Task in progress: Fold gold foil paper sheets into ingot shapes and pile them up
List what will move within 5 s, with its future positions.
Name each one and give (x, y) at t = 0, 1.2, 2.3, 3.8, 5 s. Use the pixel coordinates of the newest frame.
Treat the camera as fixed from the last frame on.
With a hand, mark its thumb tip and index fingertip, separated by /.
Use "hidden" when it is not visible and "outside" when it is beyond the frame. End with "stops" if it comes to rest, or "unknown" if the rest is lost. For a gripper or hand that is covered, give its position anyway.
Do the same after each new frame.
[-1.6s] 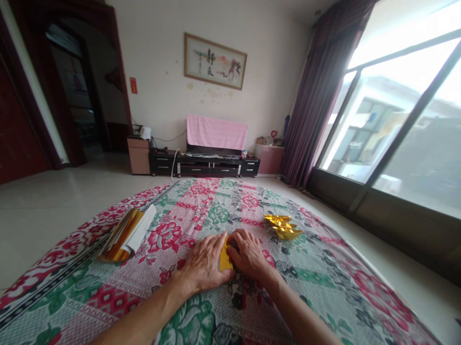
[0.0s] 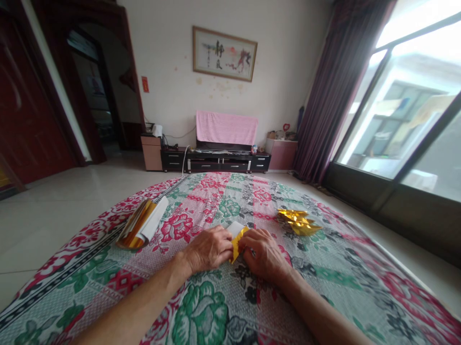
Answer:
left hand: (235, 252)/(232, 257) (224, 255)/(228, 258) (228, 264)/(228, 258) (227, 253)/(227, 255) (227, 259)/(228, 257)
right hand: (246, 249)/(240, 251) (238, 256)/(228, 259) (236, 254)/(230, 257) (244, 263)/(231, 265) (242, 256)/(233, 258)

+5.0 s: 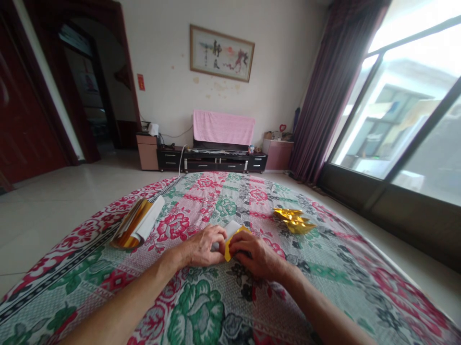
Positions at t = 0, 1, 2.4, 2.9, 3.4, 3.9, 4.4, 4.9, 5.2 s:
left hand: (223, 257)/(225, 256) (223, 251)/(226, 253) (218, 246)/(223, 251) (212, 248)/(220, 252) (214, 249)/(219, 251) (220, 245)/(220, 252) stops
right hand: (238, 254)/(229, 256) (233, 256)/(226, 256) (231, 244)/(232, 251) stops

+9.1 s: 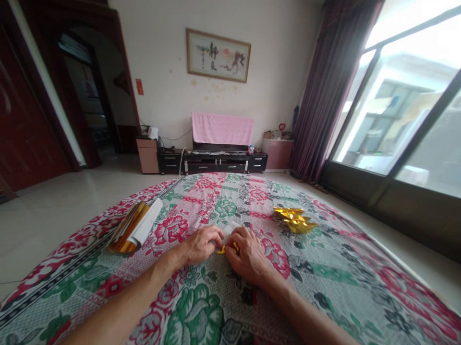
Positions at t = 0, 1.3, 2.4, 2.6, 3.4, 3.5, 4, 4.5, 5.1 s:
gold foil paper sheet: (228, 237) (228, 235) (228, 235) (228, 236) (228, 239) (229, 240) (230, 241) (233, 241) (238, 246)
left hand: (211, 246)/(222, 250) (217, 248)/(222, 252) (221, 248)/(221, 253) (221, 249)/(220, 253) (214, 248)/(224, 245) (216, 247)/(226, 248) (223, 250)/(228, 253) (224, 245)/(227, 248) (225, 245)/(228, 249)
right hand: (229, 246)/(228, 249) (229, 251)/(229, 248) (232, 249)/(228, 248) (232, 249)/(228, 248) (238, 245)/(231, 246) (241, 238)/(234, 239) (241, 240)/(230, 233) (243, 238)/(237, 229) (248, 246)/(237, 230)

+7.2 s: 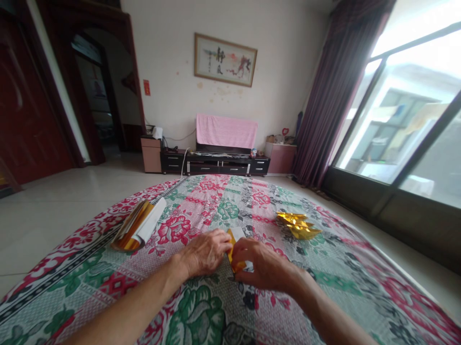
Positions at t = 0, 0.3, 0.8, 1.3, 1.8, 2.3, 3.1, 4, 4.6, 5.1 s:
left hand: (224, 252)/(233, 254) (225, 253)/(234, 258) (228, 257)/(233, 265) (228, 260)/(235, 266) (231, 260)/(234, 264) (227, 256)/(235, 259) (224, 258)/(239, 252) (224, 259)/(240, 250) (229, 255)/(240, 255) (229, 259)/(239, 262)
right hand: (239, 274)/(234, 274) (243, 272)/(235, 273) (242, 266)/(236, 272) (246, 274)/(236, 273) (241, 279)/(236, 273) (244, 275)/(234, 264) (251, 273)/(247, 242) (250, 269)/(239, 238) (251, 267)/(240, 257) (247, 273)/(240, 269)

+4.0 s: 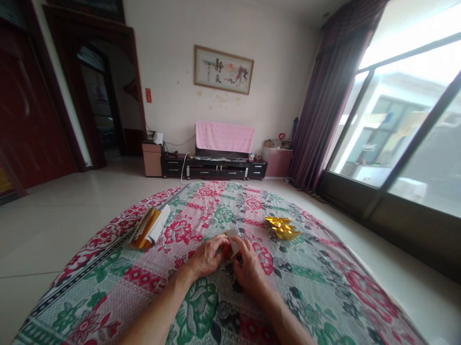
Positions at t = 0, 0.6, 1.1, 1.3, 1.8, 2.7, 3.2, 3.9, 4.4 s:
left hand: (218, 256)/(232, 248) (223, 253)/(232, 252) (223, 256)/(231, 258) (224, 260)/(230, 261) (225, 262)/(230, 264) (223, 253)/(231, 236) (222, 262)/(228, 260) (217, 262)/(228, 263) (224, 261)/(229, 262)
right hand: (239, 263)/(231, 239) (240, 262)/(231, 254) (236, 266)/(231, 263) (240, 268)/(234, 266) (242, 270)/(229, 265) (238, 269)/(227, 260) (238, 267)/(232, 270) (234, 263)/(232, 267) (241, 269)/(233, 266)

